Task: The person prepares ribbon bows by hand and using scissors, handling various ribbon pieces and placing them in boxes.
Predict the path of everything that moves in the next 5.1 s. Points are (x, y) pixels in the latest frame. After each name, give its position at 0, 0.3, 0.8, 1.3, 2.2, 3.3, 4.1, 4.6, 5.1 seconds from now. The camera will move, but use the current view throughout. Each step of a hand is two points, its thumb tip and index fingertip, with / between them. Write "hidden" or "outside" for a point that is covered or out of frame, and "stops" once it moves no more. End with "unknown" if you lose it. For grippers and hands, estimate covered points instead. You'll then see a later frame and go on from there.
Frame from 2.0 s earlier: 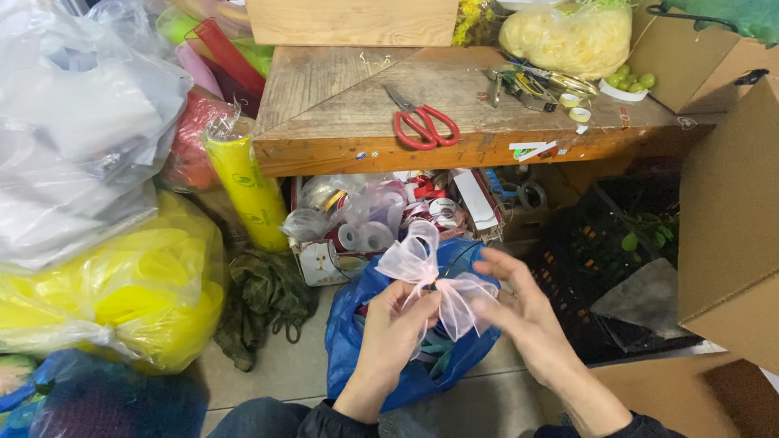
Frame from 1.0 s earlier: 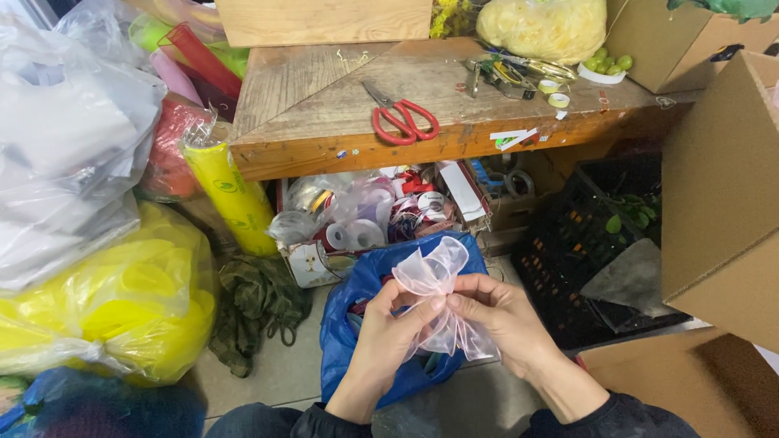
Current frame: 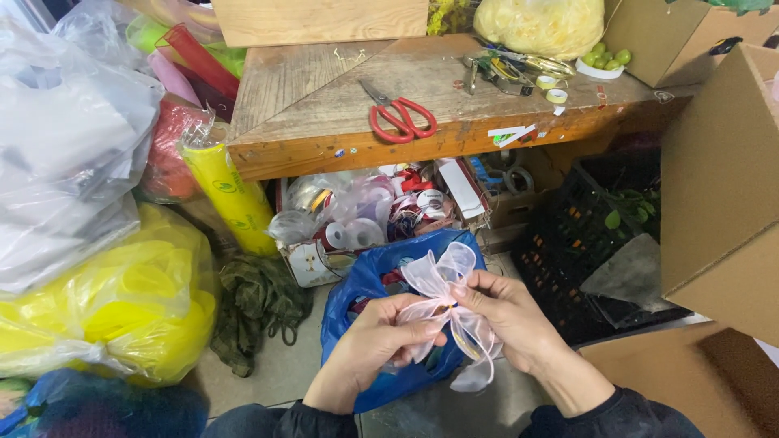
red-handled scissors: (397, 113) (397, 113) (397, 113) (397, 113) (397, 113) (392, 114) (441, 194) (447, 357) (442, 365)
pink ribbon bow with gold tie: (452, 307) (475, 288) (497, 276) (517, 282) (527, 256) (357, 287) (332, 270) (369, 282) (374, 283)
left hand: (440, 326)/(444, 311) (427, 329)/(425, 321) (417, 307)/(416, 282) (445, 318)/(447, 289) (468, 343)/(474, 328) (390, 312)/(382, 259) (371, 298)/(339, 237) (400, 314)/(369, 240) (410, 320)/(377, 240)
right hand: (451, 292)/(451, 291) (473, 274)/(474, 273) (500, 258)/(491, 258) (525, 264)/(515, 258) (537, 240)/(521, 241) (410, 129)/(419, 126) (460, 218)/(449, 191) (487, 360)/(445, 332) (477, 367)/(428, 344)

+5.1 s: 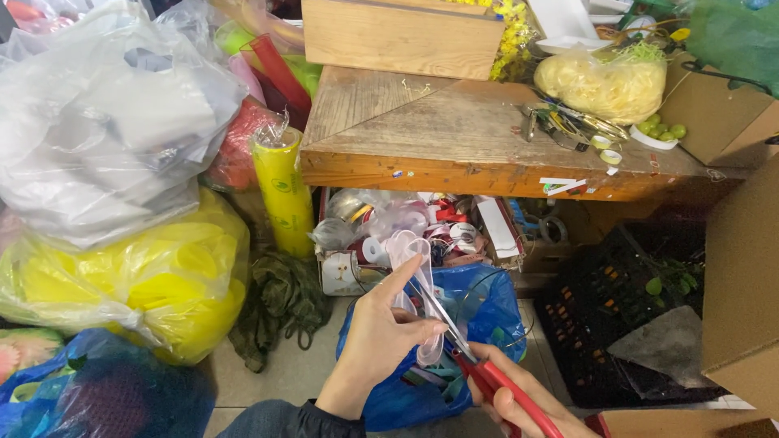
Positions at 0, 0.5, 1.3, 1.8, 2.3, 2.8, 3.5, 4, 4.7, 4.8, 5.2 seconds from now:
red-handled scissors: (477, 365) (477, 363) (483, 355) (486, 178) (440, 134) (436, 160) stops
pink ribbon bow with gold tie: (416, 286) (422, 290) (444, 300) (428, 297) (399, 277) (487, 303) outside hidden hidden hidden hidden
sheer pink ribbon length: hidden hidden hidden hidden hidden (442, 364) (409, 339) (414, 353) (480, 382) (472, 379) (435, 344)
left hand: (443, 326)/(423, 249) (445, 324)/(417, 249) (459, 334)/(444, 269) (449, 327)/(422, 258) (446, 314)/(416, 251) (448, 362)/(439, 293) (407, 322)/(405, 298) (427, 350)/(420, 315) (420, 322)/(465, 361) (415, 316)/(454, 346) (451, 360)/(446, 352)
right hand: (501, 381)/(448, 358) (505, 373)/(451, 364) (514, 374)/(461, 371) (477, 184)/(502, 161) (433, 151)/(442, 158) (575, 317)/(560, 303) outside/(699, 434) (404, 383)/(410, 355) (480, 360)/(469, 324) (476, 357)/(459, 321) (455, 361)/(443, 305)

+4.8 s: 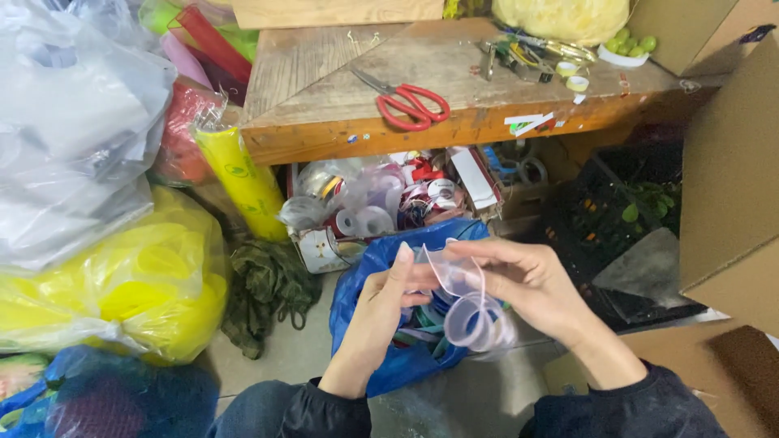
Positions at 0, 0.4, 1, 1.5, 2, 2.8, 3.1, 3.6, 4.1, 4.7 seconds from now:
sheer pink ribbon length: (469, 298) (431, 275) (500, 224) (443, 252) (449, 293) (458, 293) (432, 265) (397, 272) (437, 272) (434, 268)
left hand: (408, 250)/(450, 275) (448, 286)/(443, 280) (412, 318)/(395, 282) (432, 283)/(436, 270) (439, 285)/(442, 287) (440, 286)/(451, 268) (416, 271)/(425, 281) (391, 256)/(402, 268) (424, 275)/(424, 260) (426, 281)/(441, 281)
right hand: (470, 278)/(451, 250) (453, 288)/(435, 240) (556, 204)/(569, 161) (454, 262)/(454, 219) (476, 242)/(476, 224) (474, 252)/(463, 251) (463, 259)/(445, 234) (431, 345)/(436, 348) (437, 265)/(443, 274) (435, 261)/(439, 273)

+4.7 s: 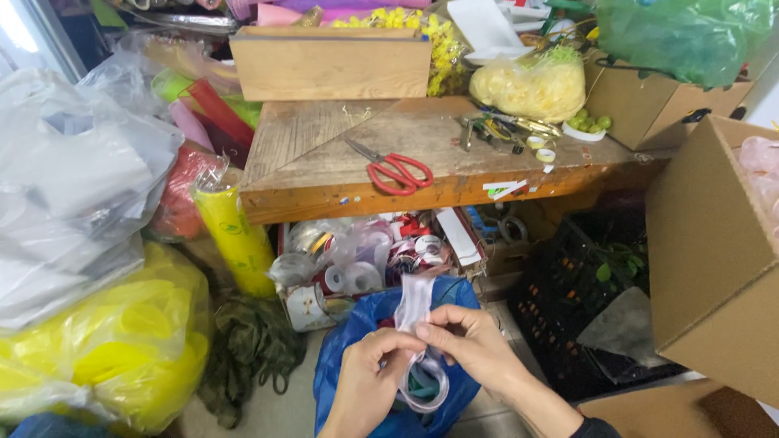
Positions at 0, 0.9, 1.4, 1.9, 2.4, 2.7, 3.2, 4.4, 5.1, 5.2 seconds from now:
sheer pink ribbon length: (417, 335) (380, 294) (380, 304) (392, 312) (412, 321) (414, 319) (419, 337) (447, 335) (528, 286) (578, 268)
left hand: (410, 348)/(425, 348) (383, 319)/(395, 304) (382, 321)/(391, 302) (394, 330)/(406, 306) (399, 342)/(416, 318) (397, 347)/(421, 320) (398, 350)/(422, 325) (419, 349)/(410, 293) (403, 330)/(410, 319) (410, 329)/(418, 322)
right hand: (419, 328)/(422, 340) (466, 162)/(469, 167) (463, 195)/(465, 200) (441, 327)/(444, 337) (443, 333)/(448, 337) (441, 333)/(446, 341) (437, 336)/(447, 351) (433, 332)/(427, 324) (497, 292)/(498, 285) (548, 261)/(544, 259)

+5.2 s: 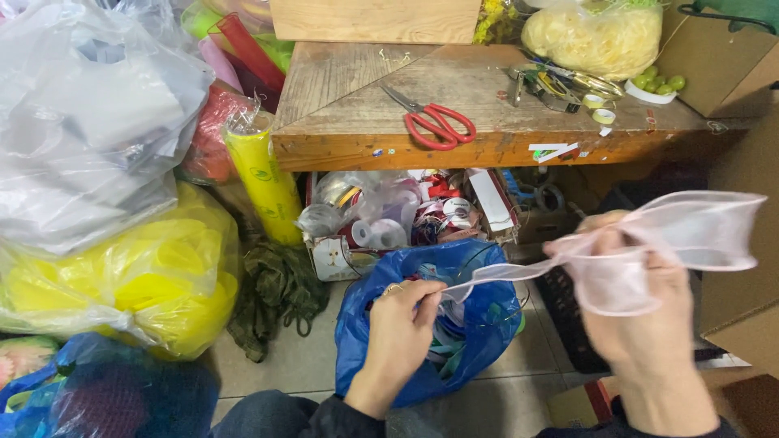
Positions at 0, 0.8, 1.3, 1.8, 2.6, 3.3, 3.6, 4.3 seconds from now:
sheer pink ribbon length: (633, 249) (493, 314) (489, 308) (494, 308) (487, 310) (587, 316) (574, 273) (530, 287)
left hand: (437, 294)/(445, 288) (434, 297)/(438, 271) (445, 315)/(445, 263) (447, 319)/(454, 262) (453, 333)/(469, 269) (456, 319)/(461, 308) (457, 313)/(452, 277) (458, 314)/(469, 283)
right hand: (601, 239)/(597, 236) (479, 309)/(472, 312) (484, 300)/(474, 298) (482, 302)/(473, 304) (476, 315)/(469, 313) (565, 347)/(542, 332) (551, 285)/(542, 274) (518, 294)/(505, 292)

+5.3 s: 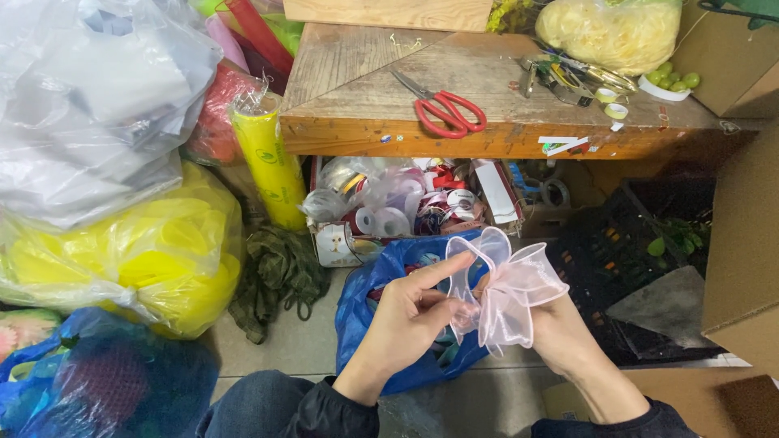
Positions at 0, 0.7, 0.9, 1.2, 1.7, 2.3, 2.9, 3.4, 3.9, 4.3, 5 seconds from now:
sheer pink ribbon length: (502, 290) (501, 298) (499, 299) (502, 291) (589, 272) (524, 295) (508, 288) (510, 287) (506, 288) (497, 287) (490, 287)
left hand: (458, 304)/(469, 252) (464, 316)/(483, 261) (464, 317)/(481, 262) (469, 319)/(454, 228) (455, 313)/(467, 303) (449, 285)/(449, 284) (444, 293)/(456, 269) (440, 295)/(459, 268) (453, 303)/(465, 261) (470, 306)/(474, 264) (461, 289)/(459, 288)
right hand: (488, 299)/(483, 300) (484, 299)/(481, 293) (485, 298)/(482, 289) (495, 288)/(489, 274) (576, 279)/(557, 263) (515, 304)/(500, 295) (501, 288)/(491, 282) (503, 285)/(495, 280) (500, 285)/(494, 283) (487, 288)/(484, 285) (469, 285)/(469, 282)

